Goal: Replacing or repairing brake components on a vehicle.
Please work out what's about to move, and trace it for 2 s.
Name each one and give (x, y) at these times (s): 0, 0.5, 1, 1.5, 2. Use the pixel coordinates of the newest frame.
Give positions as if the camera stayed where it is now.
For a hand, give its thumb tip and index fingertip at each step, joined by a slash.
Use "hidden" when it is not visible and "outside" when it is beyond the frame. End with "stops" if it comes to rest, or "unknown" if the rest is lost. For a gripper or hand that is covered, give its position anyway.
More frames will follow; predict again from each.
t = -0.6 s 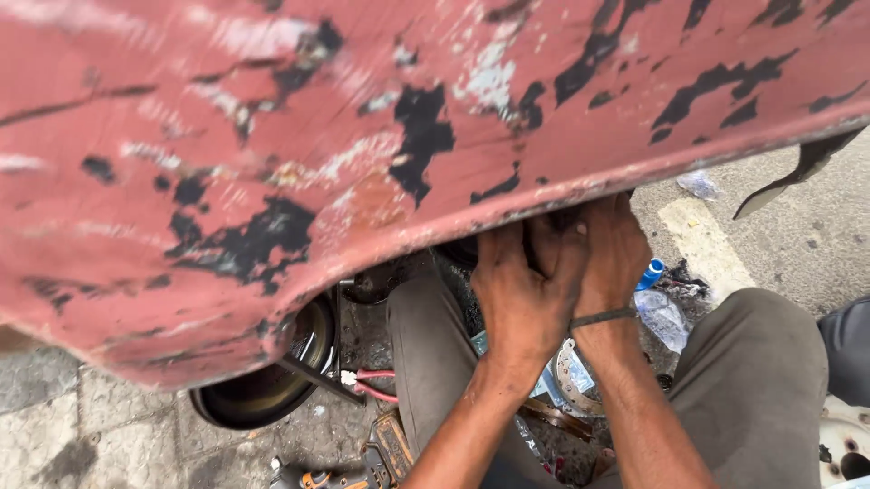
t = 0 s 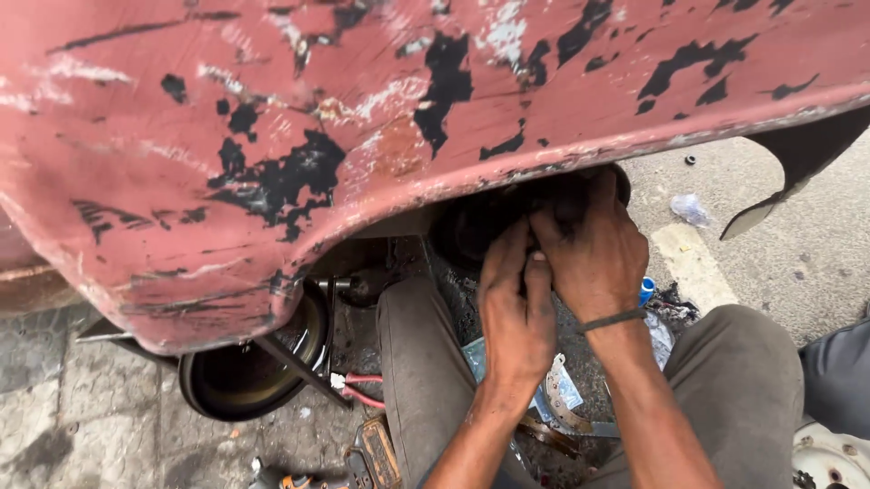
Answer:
left hand: (533, 257)/(518, 219) (550, 249)/(522, 218) (550, 228)/(539, 215) (543, 215)/(548, 205) (535, 208)/(552, 232)
right hand: (536, 211)/(597, 170) (540, 207)/(581, 188) (548, 210)/(578, 196) (547, 194)/(579, 198) (542, 176)/(608, 177)

